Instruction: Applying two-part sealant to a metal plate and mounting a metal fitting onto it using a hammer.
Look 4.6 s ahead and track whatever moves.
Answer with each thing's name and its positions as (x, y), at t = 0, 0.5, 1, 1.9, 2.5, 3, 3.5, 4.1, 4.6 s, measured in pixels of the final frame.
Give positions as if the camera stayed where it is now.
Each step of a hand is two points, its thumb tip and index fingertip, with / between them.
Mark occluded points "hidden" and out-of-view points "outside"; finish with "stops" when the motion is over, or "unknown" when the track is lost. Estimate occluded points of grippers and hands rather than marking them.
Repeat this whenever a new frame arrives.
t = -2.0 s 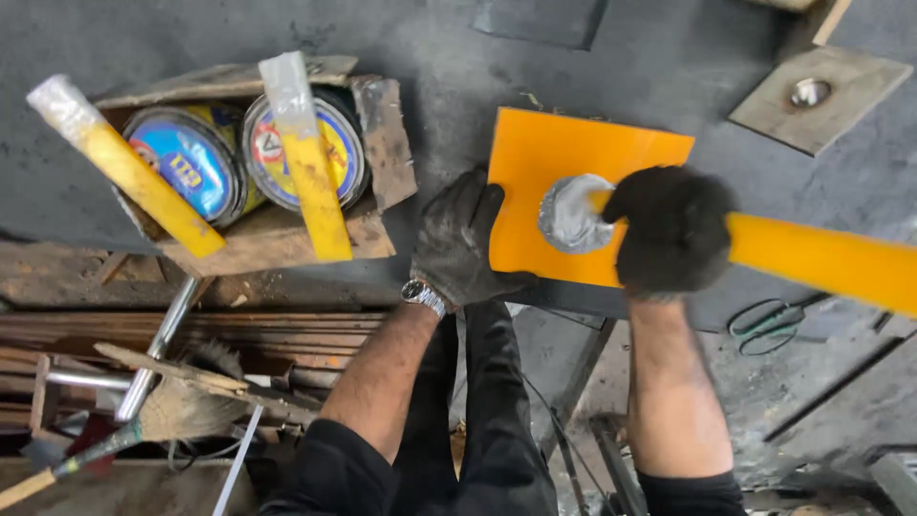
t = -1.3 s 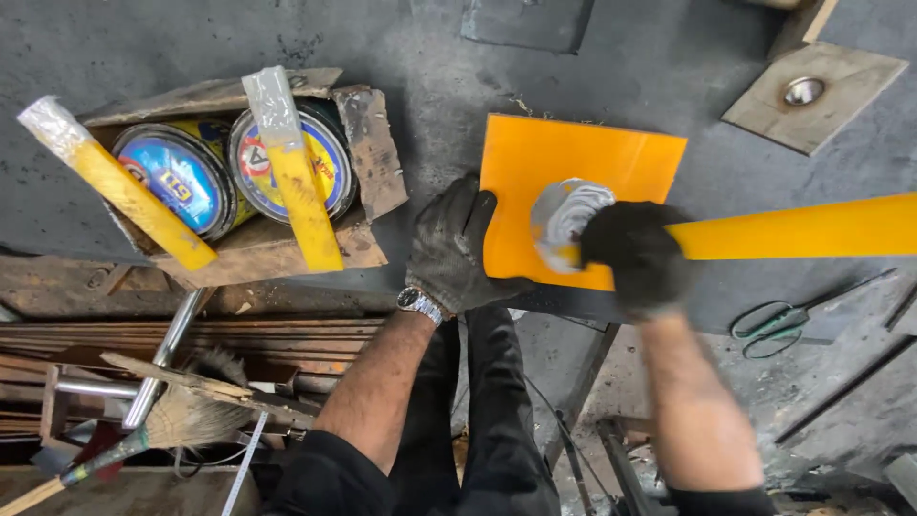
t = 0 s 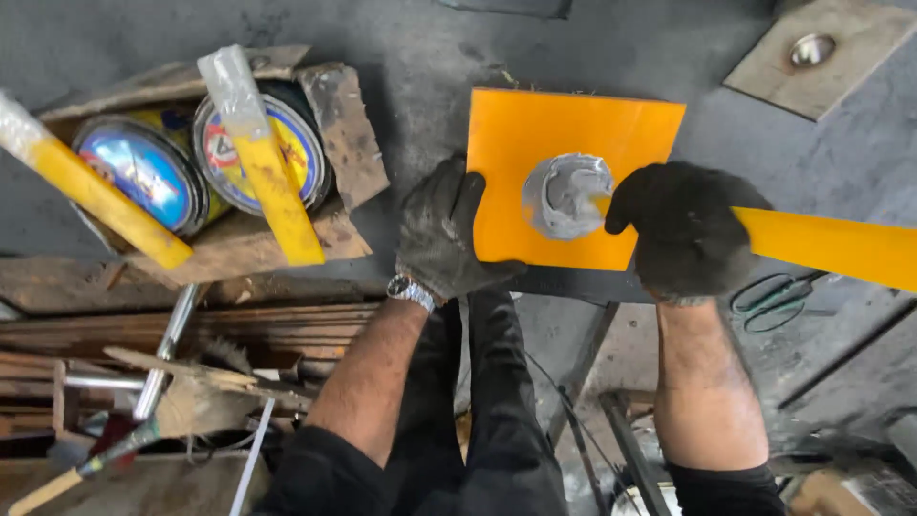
long yellow mixing stick: (781, 236) (786, 228) (755, 202) (774, 212) (777, 191) (748, 219) (762, 209) (753, 220) (767, 284)
right hand: (738, 205)/(693, 229) (742, 187)/(704, 213) (657, 190)/(633, 216) (681, 199)/(658, 218) (705, 187)/(665, 198) (692, 180)/(664, 211) (682, 195)/(655, 203) (706, 160)/(665, 186) (729, 264)/(665, 246)

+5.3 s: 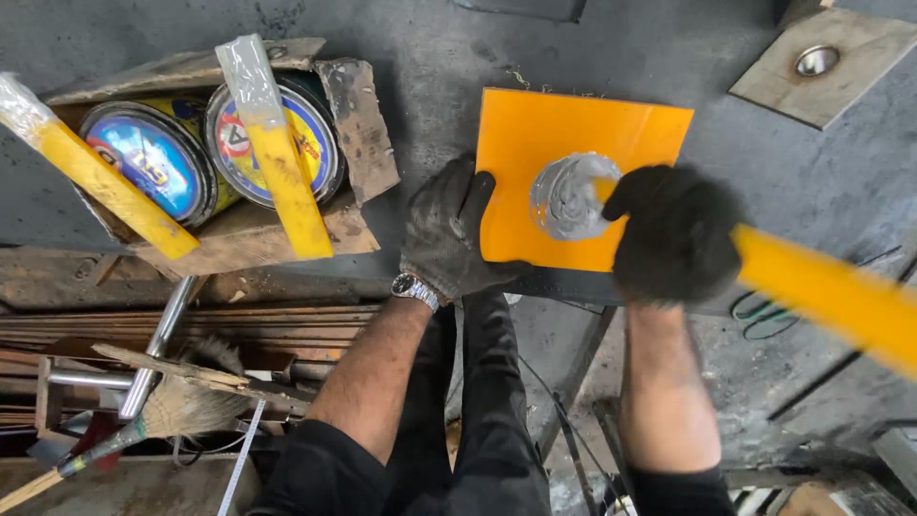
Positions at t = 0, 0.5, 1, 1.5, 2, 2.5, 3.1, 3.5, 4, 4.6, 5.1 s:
long yellow mixing stick: (781, 269) (765, 231) (742, 282) (770, 237) (768, 247) (743, 230) (760, 205) (733, 216) (794, 189) (814, 181) (809, 279)
right hand: (679, 252)/(647, 262) (712, 209)/(681, 222) (711, 209)/(668, 235) (711, 194)/(672, 212) (718, 188)/(685, 207) (710, 165)/(671, 199) (663, 200)/(639, 224) (691, 166)/(657, 195) (728, 164)/(696, 198) (727, 198)/(700, 217) (754, 249)/(717, 280)

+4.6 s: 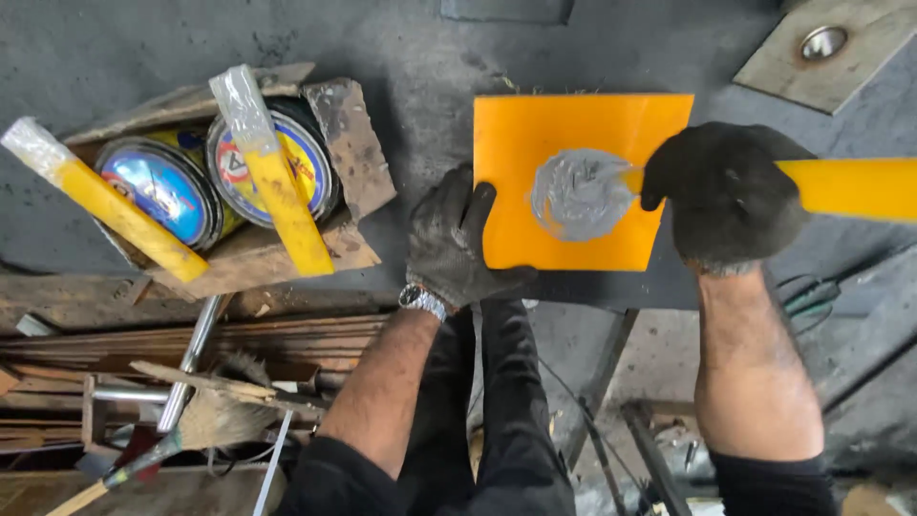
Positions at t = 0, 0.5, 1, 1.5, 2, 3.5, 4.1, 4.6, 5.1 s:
long yellow mixing stick: (820, 186) (819, 288) (814, 194) (756, 210) (813, 168) (822, 145) (808, 128) (755, 159) (777, 158)
right hand: (728, 206)/(703, 225) (759, 258)/(724, 288) (767, 176)/(730, 204) (738, 135)/(693, 161) (766, 147)/(724, 188) (742, 151)/(702, 183) (683, 145)/(663, 166) (718, 129)/(678, 161) (722, 124)/(671, 165)

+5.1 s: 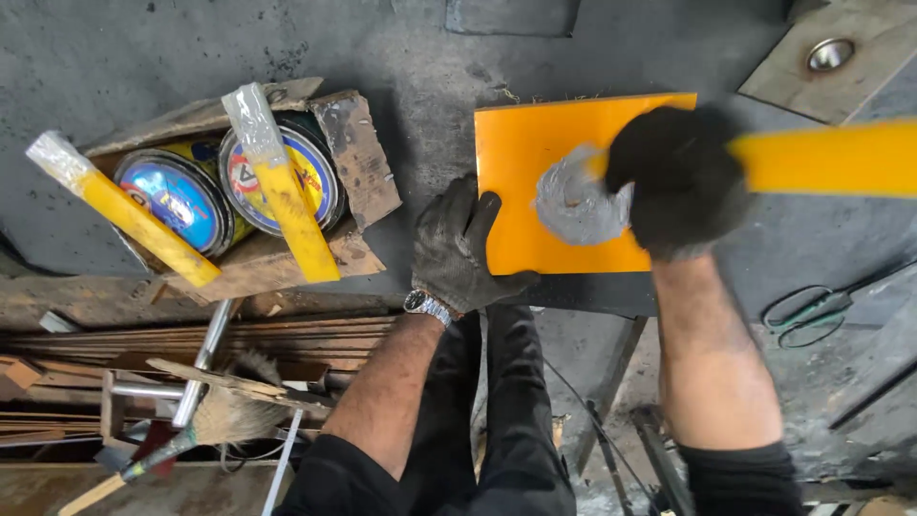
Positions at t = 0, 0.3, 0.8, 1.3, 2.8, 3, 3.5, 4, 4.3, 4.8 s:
long yellow mixing stick: (781, 162) (780, 158) (772, 179) (782, 175) (773, 344) (791, 314) (750, 340) (767, 320) (774, 303) (773, 338)
left hand: (544, 271)/(494, 193) (534, 272)/(494, 194) (531, 268)/(490, 191) (529, 263)/(487, 190) stops
right hand: (724, 128)/(674, 170) (730, 138)/(684, 171) (670, 183)/(659, 205) (701, 153)/(672, 183) (645, 226)/(648, 199) (634, 237)/(637, 208) (646, 217)/(651, 185) (648, 219)/(657, 196) (652, 234)/(657, 206) (657, 237)/(663, 212)

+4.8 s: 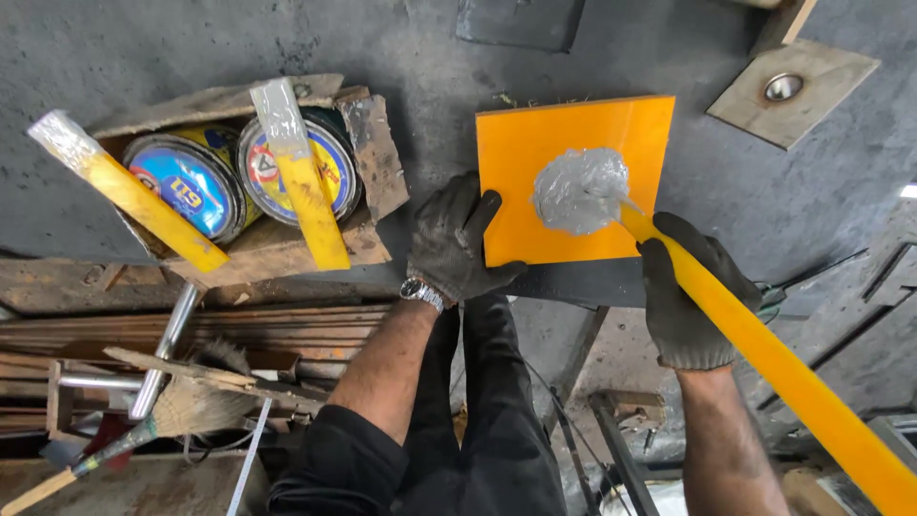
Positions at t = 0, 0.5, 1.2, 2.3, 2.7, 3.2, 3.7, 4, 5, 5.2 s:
long yellow mixing stick: (745, 333) (742, 339) (734, 335) (672, 377) (668, 383) (689, 346) (710, 338) (672, 335) (702, 328) (665, 316)
right hand: (649, 242)/(656, 220) (648, 245)/(659, 227) (639, 246)/(647, 222) (653, 361)/(642, 288) (650, 294)/(610, 262) (619, 252)/(637, 276) (629, 265)/(669, 281) (603, 261)/(639, 271) (612, 265)/(646, 266) (595, 261)/(620, 255)

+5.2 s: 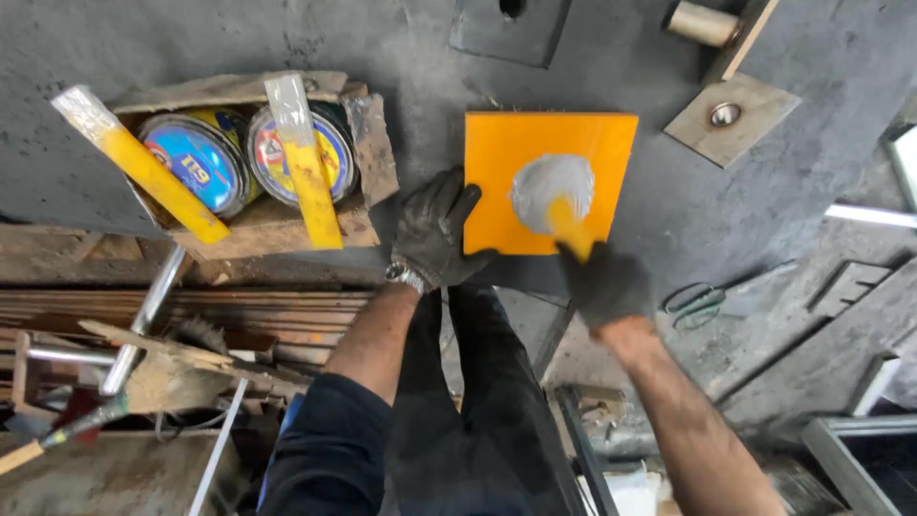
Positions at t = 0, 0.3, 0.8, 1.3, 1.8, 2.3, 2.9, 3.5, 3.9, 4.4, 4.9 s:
long yellow mixing stick: (623, 322) (627, 321) (621, 325) (628, 326) (656, 323) (619, 314) (623, 309) (665, 334) (662, 338) (662, 319) (619, 298)
right hand: (565, 267)/(588, 263) (567, 263)/(586, 263) (559, 255)/(588, 270) (553, 255)/(588, 266) (575, 257)/(612, 269) (562, 249)/(592, 264) (554, 245)/(583, 260) (582, 269)/(616, 278) (586, 269)/(618, 276) (576, 257)/(612, 266) (551, 234)/(588, 252)

